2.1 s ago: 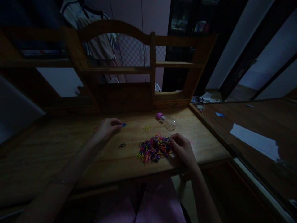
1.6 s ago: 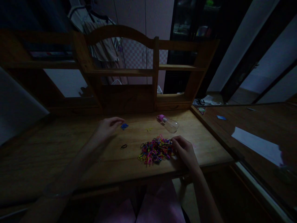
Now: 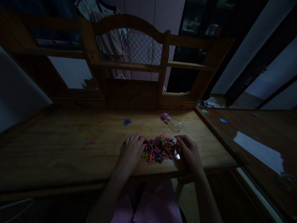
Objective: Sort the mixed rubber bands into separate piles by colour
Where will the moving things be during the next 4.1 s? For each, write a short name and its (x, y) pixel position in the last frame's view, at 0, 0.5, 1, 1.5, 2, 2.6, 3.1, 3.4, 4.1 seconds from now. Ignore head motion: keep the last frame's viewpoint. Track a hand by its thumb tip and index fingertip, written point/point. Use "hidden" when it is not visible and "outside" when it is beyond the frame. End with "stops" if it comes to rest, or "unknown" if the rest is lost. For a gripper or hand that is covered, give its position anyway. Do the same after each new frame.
black rubber band: (130, 141) (127, 141) (123, 141) (125, 142) stops
left hand: (145, 144)/(146, 143) (143, 142)/(142, 144) (121, 142)/(120, 142) (154, 146)/(158, 144) (161, 144)/(163, 143) (159, 138)/(159, 139) (158, 139)/(157, 140) (160, 148)/(159, 148) (157, 145)/(158, 145)

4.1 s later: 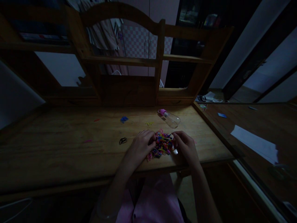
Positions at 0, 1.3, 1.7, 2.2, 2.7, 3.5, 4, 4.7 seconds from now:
small bunch of black rubber bands: hidden (153, 134) (153, 133) (125, 135) (124, 141) (123, 139) hidden hidden
left hand: (154, 142)/(155, 142) (154, 138)/(150, 137) (154, 137)/(150, 137) (123, 136)/(124, 136) (119, 141)/(122, 137) (122, 140)/(122, 137) (138, 139)/(140, 139) (151, 145)/(154, 143)

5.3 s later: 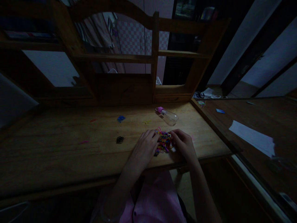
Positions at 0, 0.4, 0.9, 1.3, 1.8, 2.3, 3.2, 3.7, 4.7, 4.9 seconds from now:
left hand: (159, 143)/(161, 142) (157, 138)/(156, 139) (152, 136)/(153, 136) (158, 139)/(163, 138) (160, 140)/(161, 142) (151, 134)/(151, 133) (117, 140)/(118, 138) (137, 144)/(141, 142) (153, 149)/(154, 150) (152, 149)/(152, 148)

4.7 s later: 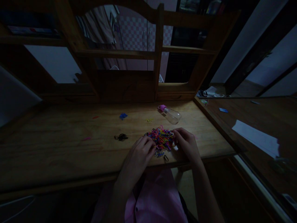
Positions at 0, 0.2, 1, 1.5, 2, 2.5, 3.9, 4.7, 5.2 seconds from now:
bunch of pink rubber bands: hidden hidden hidden hidden (145, 138) (147, 154) (144, 151) (143, 152) (146, 152)
left hand: (155, 147)/(157, 148) (154, 147)/(155, 146) (154, 147)/(156, 146) (148, 142)/(152, 140) (142, 140)/(147, 137) (145, 156)/(150, 159) (142, 153)/(144, 154) (142, 152)/(145, 150) (146, 152)/(151, 150)

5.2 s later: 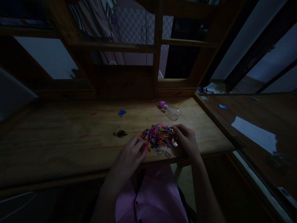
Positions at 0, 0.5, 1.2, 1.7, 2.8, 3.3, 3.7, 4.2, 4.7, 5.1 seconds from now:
bunch of pink rubber bands: (145, 149) (144, 146) (125, 140) (86, 139) (81, 136) stops
left hand: (146, 148)/(150, 146) (143, 147)/(145, 147) (124, 141)/(124, 139) (87, 140)/(84, 138) (96, 137)/(94, 136) (126, 139)/(131, 147) (138, 139)/(141, 137) (141, 140)/(145, 138) (138, 140)/(139, 140) (136, 141)/(137, 139)
right hand: (175, 128)/(173, 131) (175, 128)/(172, 131) (175, 128)/(172, 131) (175, 128)/(172, 131) (174, 128)/(172, 131) (171, 160)/(171, 163) (167, 157)/(164, 156) (169, 156)/(166, 155) (165, 150)/(162, 149) (160, 148)/(157, 145)

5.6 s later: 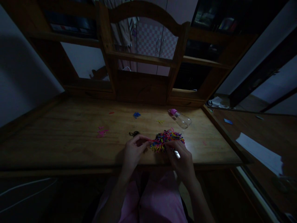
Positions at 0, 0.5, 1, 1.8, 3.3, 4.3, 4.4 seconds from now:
right hand: (169, 148)/(166, 146) (160, 140)/(156, 137) (165, 145)/(162, 142) (177, 139)/(177, 138) (179, 140)/(176, 136) (177, 139)/(173, 136) (177, 139)/(173, 136)

